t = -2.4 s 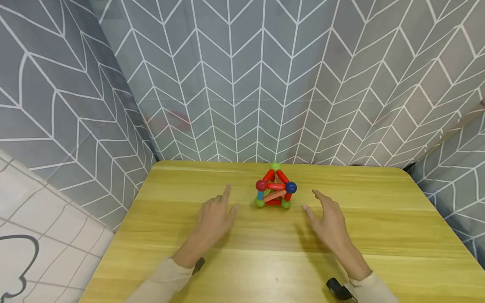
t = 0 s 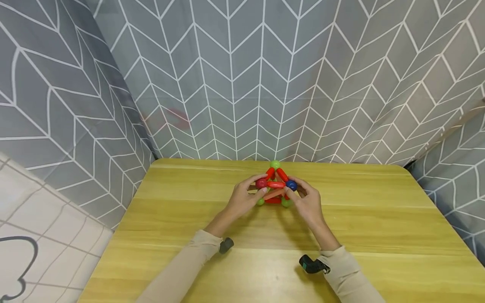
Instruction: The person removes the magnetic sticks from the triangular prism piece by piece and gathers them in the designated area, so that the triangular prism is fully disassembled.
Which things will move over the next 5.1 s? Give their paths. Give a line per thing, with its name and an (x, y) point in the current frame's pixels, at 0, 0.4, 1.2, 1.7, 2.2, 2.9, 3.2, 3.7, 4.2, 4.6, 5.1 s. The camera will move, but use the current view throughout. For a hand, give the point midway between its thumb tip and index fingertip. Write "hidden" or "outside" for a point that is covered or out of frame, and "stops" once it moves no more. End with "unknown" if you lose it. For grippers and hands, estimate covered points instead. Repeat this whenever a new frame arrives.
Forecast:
dark blue magnetic ball: (291, 185) (292, 185) (291, 184) (291, 184) (291, 186) (293, 186) (293, 187) (298, 186) (300, 185) stops
right hand: (285, 184) (285, 183) (285, 184) (285, 183) (285, 184) (287, 185) (286, 186) (291, 186) (293, 183) (294, 182) (300, 182)

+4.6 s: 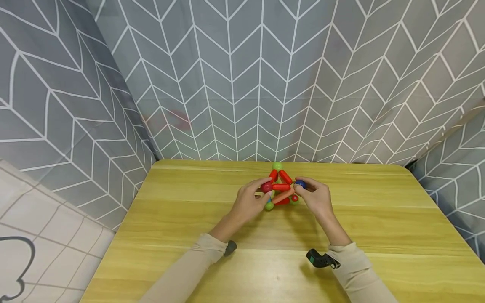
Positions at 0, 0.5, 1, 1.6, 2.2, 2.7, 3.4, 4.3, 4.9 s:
dark blue magnetic ball: (300, 185) (303, 187) (314, 184) (310, 188) (306, 190) (305, 188) (307, 188) hidden hidden
right hand: (294, 182) (300, 182) (311, 180) (307, 186) (303, 188) (302, 186) (309, 180) (288, 176) (279, 180)

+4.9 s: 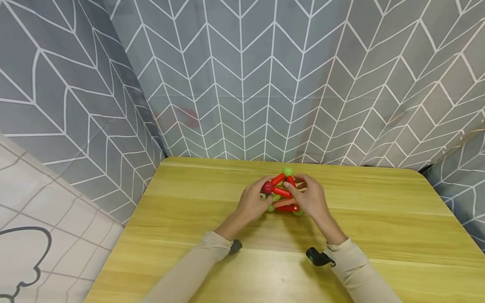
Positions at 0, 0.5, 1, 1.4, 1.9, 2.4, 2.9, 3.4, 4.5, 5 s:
short red magnetic stick: (293, 183) (294, 183) (298, 183) (298, 183) (299, 183) (301, 182) (302, 180) (303, 180) (303, 180) (316, 180)
right hand: (287, 181) (289, 179) (292, 178) (291, 179) (291, 177) (291, 176) (292, 176) (292, 176) (294, 177) (307, 175)

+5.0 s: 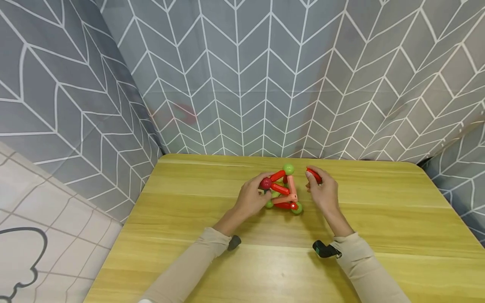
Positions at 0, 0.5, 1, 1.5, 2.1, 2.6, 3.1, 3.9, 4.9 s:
short red magnetic stick: (314, 175) (321, 175) (321, 184) (318, 189) (315, 195) stops
right hand: (306, 170) (315, 172) (317, 182) (318, 189) (314, 194) (315, 193) (315, 194) (316, 192) (318, 190)

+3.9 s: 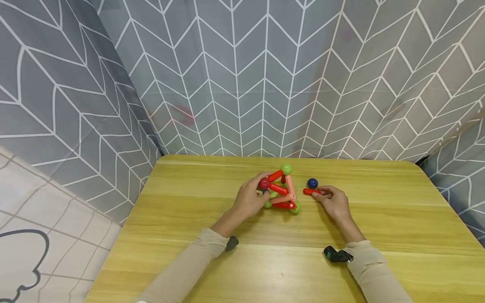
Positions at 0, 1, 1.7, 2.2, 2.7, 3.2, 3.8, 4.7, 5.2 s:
right hand: (315, 191) (317, 190) (313, 180) (291, 178) (274, 189) (271, 189) stops

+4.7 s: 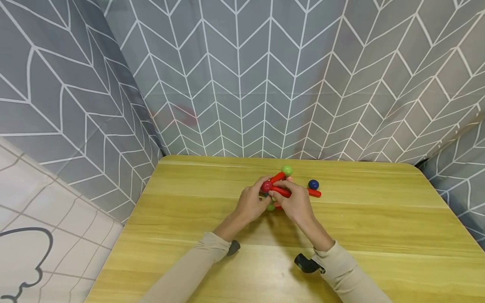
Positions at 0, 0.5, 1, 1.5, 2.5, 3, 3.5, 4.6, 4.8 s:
short red magnetic stick: (281, 191) (281, 191) (282, 191) (284, 192) (307, 182) (317, 188) (317, 195) (313, 197) (313, 197)
right hand: (270, 190) (270, 190) (271, 190) (272, 191) (295, 177) (311, 184) (313, 195) stops

